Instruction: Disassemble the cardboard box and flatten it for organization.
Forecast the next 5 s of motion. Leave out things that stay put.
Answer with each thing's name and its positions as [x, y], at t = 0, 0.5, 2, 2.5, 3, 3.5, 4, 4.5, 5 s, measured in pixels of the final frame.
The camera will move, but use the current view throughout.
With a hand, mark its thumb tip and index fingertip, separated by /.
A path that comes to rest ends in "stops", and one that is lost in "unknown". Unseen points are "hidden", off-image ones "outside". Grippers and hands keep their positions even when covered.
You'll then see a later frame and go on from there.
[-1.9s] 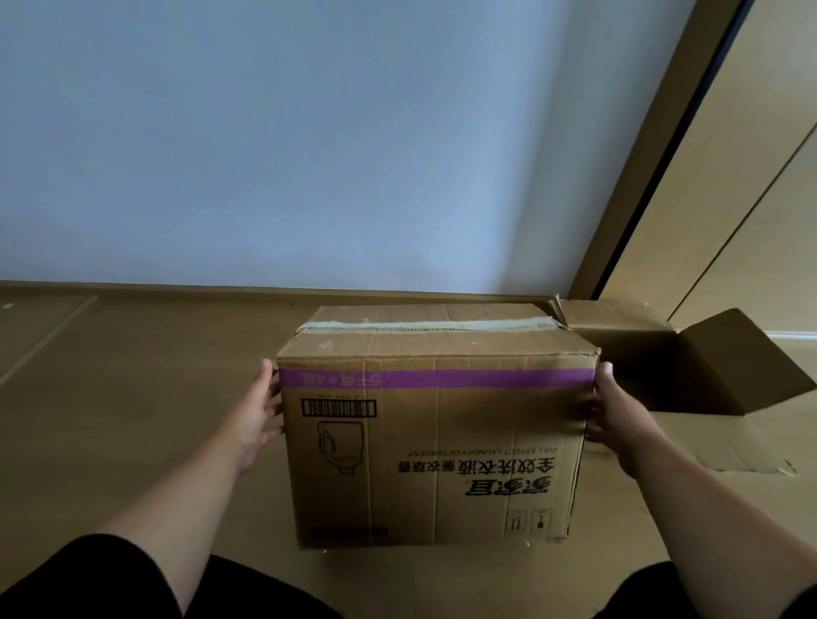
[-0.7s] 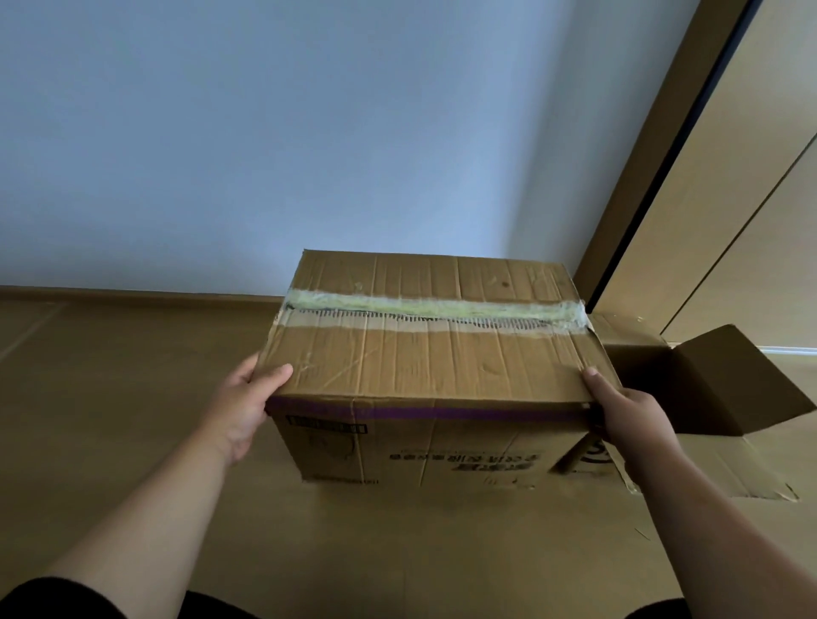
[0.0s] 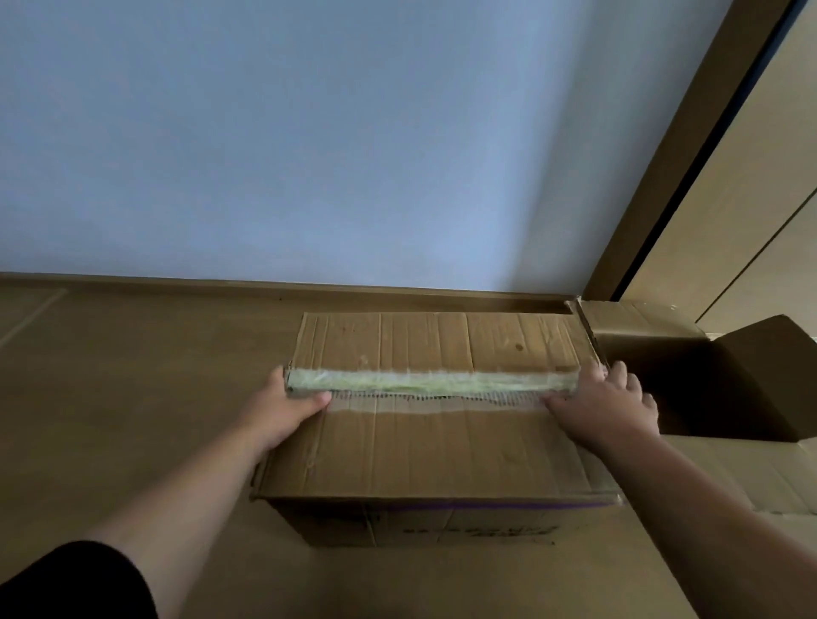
taped cardboard box with purple stripe: [437, 421] [464, 421] stops
yellow utility knife: hidden hidden hidden hidden [287, 377] [295, 368] [308, 357] [422, 427] [443, 397]
left hand: [332, 392]/[288, 367] [345, 383]/[315, 322] unknown
right hand: [544, 390]/[589, 356] [368, 379]/[384, 325] [345, 383]/[364, 340] [343, 382]/[365, 340] [335, 374]/[349, 324] [348, 511]/[347, 434] [391, 455]/[394, 414] [420, 420]/[412, 433] [441, 386]/[423, 406]

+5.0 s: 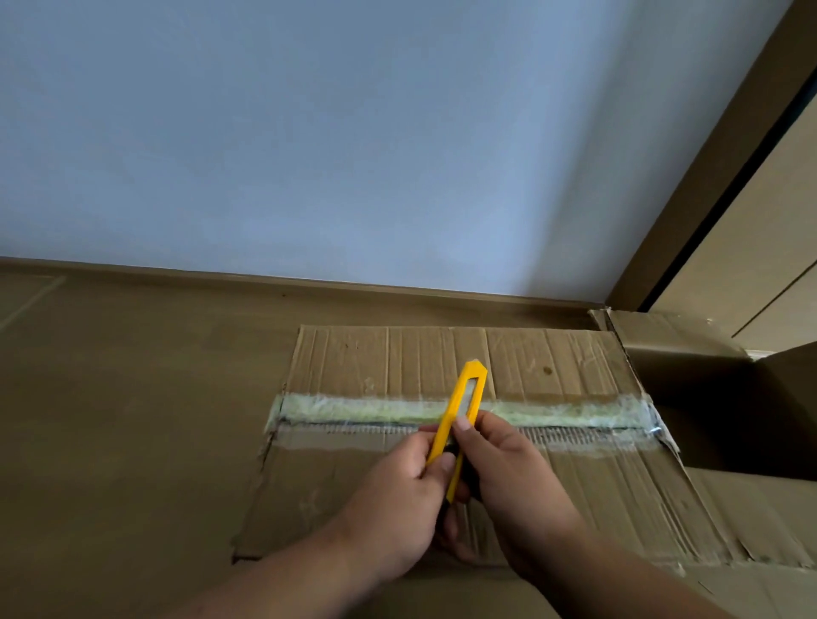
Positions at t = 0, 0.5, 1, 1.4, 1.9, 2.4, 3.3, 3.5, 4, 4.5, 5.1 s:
taped cardboard box with purple stripe: [470, 447] [470, 447] [470, 447] [498, 421] [500, 423] [498, 421] [498, 425] [501, 423] [502, 425] [505, 426] [501, 438]
yellow utility knife: [457, 431] [454, 457] [313, 462] [297, 447] [288, 440] [290, 437] [280, 447] [272, 462] [271, 484] [281, 514] [320, 463]
left hand: [452, 446]/[472, 436] [408, 429]/[368, 481] [271, 405]/[271, 431] [277, 442]/[270, 434] [275, 450]/[273, 440] [274, 451]/[271, 440] [268, 459]/[266, 448] [268, 458]/[265, 448] [267, 458]/[265, 449] [268, 453]/[266, 445] [261, 468]/[268, 449]
right hand: [455, 418]/[432, 441] [444, 438]/[433, 448] [305, 459]/[300, 403] [280, 444]/[288, 394] [274, 440]/[281, 402] [276, 434]/[278, 416] [271, 444]/[272, 433] [260, 461]/[265, 444] [259, 488]/[256, 462] [271, 531]/[268, 457] [327, 481]/[309, 415]

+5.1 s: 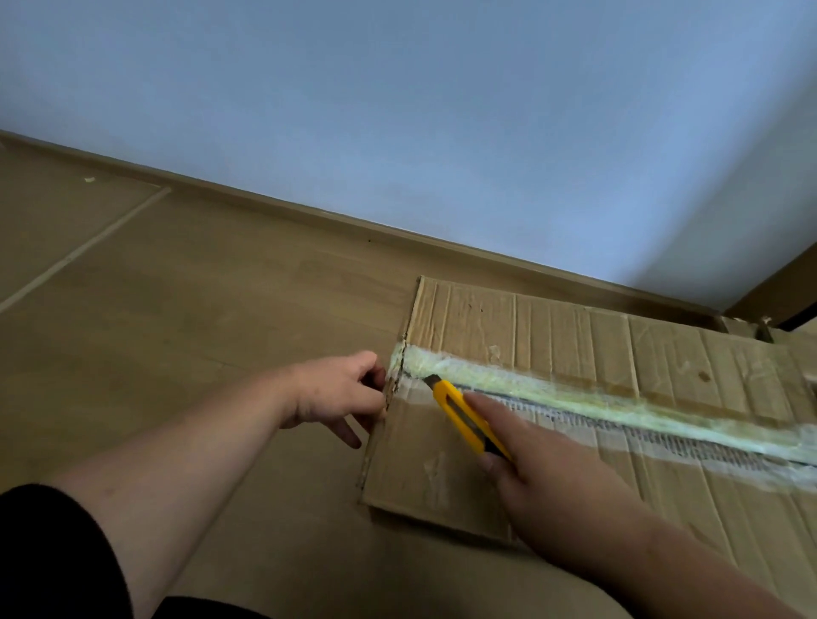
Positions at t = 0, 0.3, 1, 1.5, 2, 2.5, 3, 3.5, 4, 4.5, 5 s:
taped cardboard box with purple stripe: [600, 434] [600, 436] [614, 444] [623, 442] [609, 436] [601, 432] [607, 435] [625, 440] [642, 430] [638, 433] [666, 439]
yellow utility knife: [470, 425] [488, 418] [528, 421] [528, 417] [511, 397] [473, 390] [531, 381] outside outside outside outside
left hand: [380, 411]/[385, 394] [383, 414]/[393, 393] [383, 410]/[379, 388] [416, 401]/[399, 398] [426, 382]/[376, 379] [423, 393]/[402, 402] [443, 379]/[402, 310] [811, 525]/[763, 434] outside outside outside
right hand: [476, 445]/[461, 371] [492, 449]/[490, 375] [520, 456]/[533, 387] [525, 449]/[537, 383] [536, 411]/[520, 355] [516, 437]/[487, 381] [554, 399]/[535, 350] outside outside outside outside

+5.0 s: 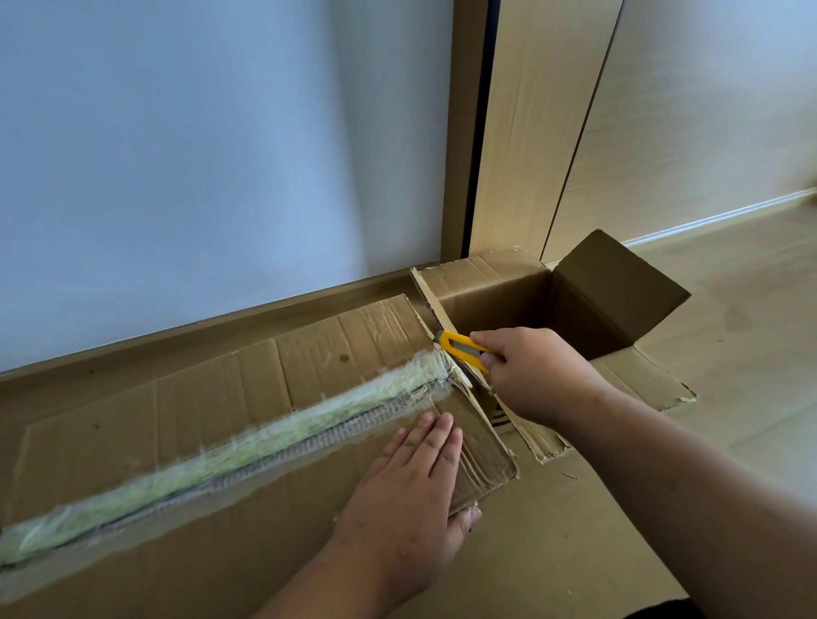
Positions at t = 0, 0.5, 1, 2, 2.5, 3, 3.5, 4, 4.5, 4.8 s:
taped cardboard box with purple stripe: [262, 462] [263, 461] [260, 464] [262, 463] [264, 462] [258, 464] [240, 481] [253, 473] [264, 467] [270, 464]
yellow utility knife: [470, 352] [474, 360] [484, 386] [519, 384] [531, 396] [529, 401] [528, 406] [434, 420] [315, 438] [227, 452]
left hand: [483, 500]/[464, 409] [475, 497]/[452, 424] [481, 494]/[460, 409] [467, 515]/[441, 455] [467, 518]/[444, 456] [479, 496]/[462, 430] [433, 475]/[420, 415] unknown
right hand: [484, 344]/[464, 322] [493, 356]/[468, 339] [500, 386]/[483, 376] [536, 375]/[507, 361] [547, 385]/[518, 376] [540, 394]/[527, 390] [540, 401]/[528, 403] unknown

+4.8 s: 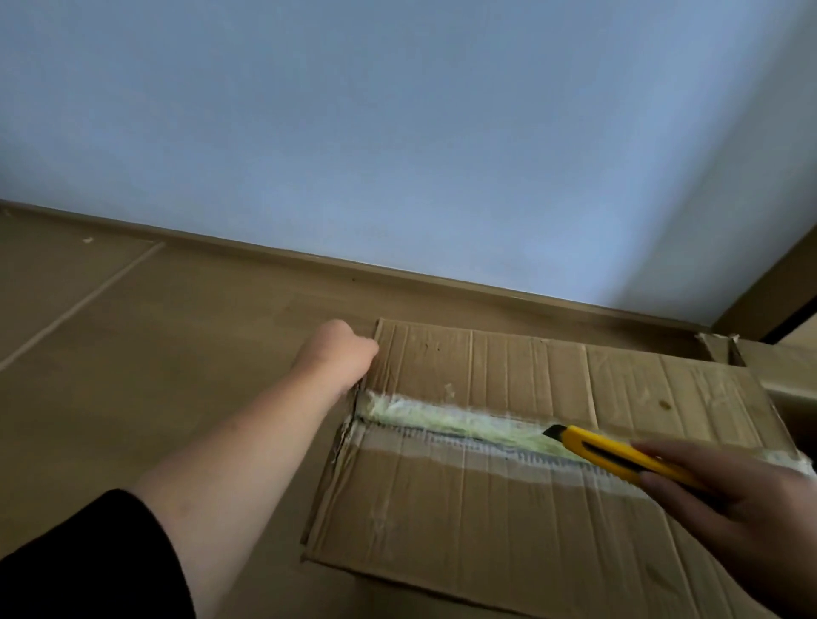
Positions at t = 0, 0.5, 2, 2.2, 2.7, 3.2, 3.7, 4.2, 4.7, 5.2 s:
taped cardboard box with purple stripe: [562, 466] [560, 471] [577, 509] [577, 510] [577, 510] [583, 512] [594, 510] [600, 507] [609, 510] [608, 510]
yellow utility knife: [628, 462] [545, 463] [444, 473] [441, 475] [437, 479] [452, 475] [453, 472] [478, 476] [507, 483] [505, 483]
left hand: [371, 345]/[362, 363] [395, 356]/[384, 371] [416, 428]/[391, 413] [414, 429]/[389, 412] [412, 428]/[387, 416] [412, 428]/[387, 414] [414, 428]/[389, 416] [412, 425]/[386, 408] stops
right hand: [661, 470]/[640, 430] [569, 487]/[545, 441] [475, 493]/[454, 455] [475, 494]/[453, 458] [478, 503]/[451, 460] [488, 503]/[461, 457] [478, 488]/[450, 452] [500, 478]/[470, 437] [527, 478]/[497, 443] [524, 479]/[493, 445]

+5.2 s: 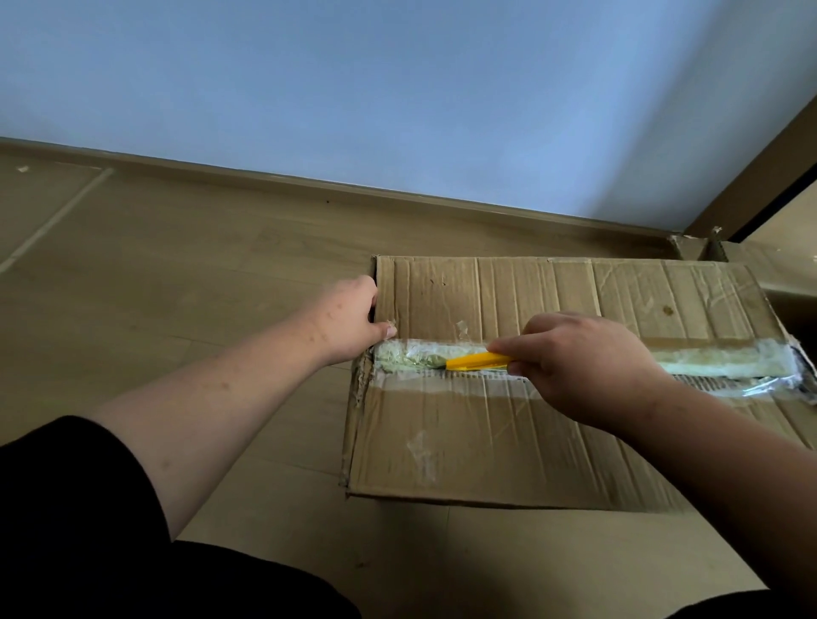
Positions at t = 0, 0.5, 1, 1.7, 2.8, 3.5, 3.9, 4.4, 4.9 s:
taped cardboard box with purple stripe: [577, 379] [578, 380] [574, 382] [563, 384] [545, 388] [535, 387] [539, 391] [553, 389] [557, 388]
yellow utility knife: [485, 361] [528, 362] [564, 365] [614, 368] [697, 377] outside outside [798, 367] [688, 377]
left hand: [397, 320]/[373, 305] [395, 322]/[374, 306] [395, 321]/[373, 307] [391, 322]/[370, 313] stops
right hand: [503, 356]/[474, 330] [546, 349]/[516, 324] [582, 358]/[553, 332] [637, 366]/[606, 339] [724, 380]/[690, 346] outside outside outside [741, 399]/[715, 362]

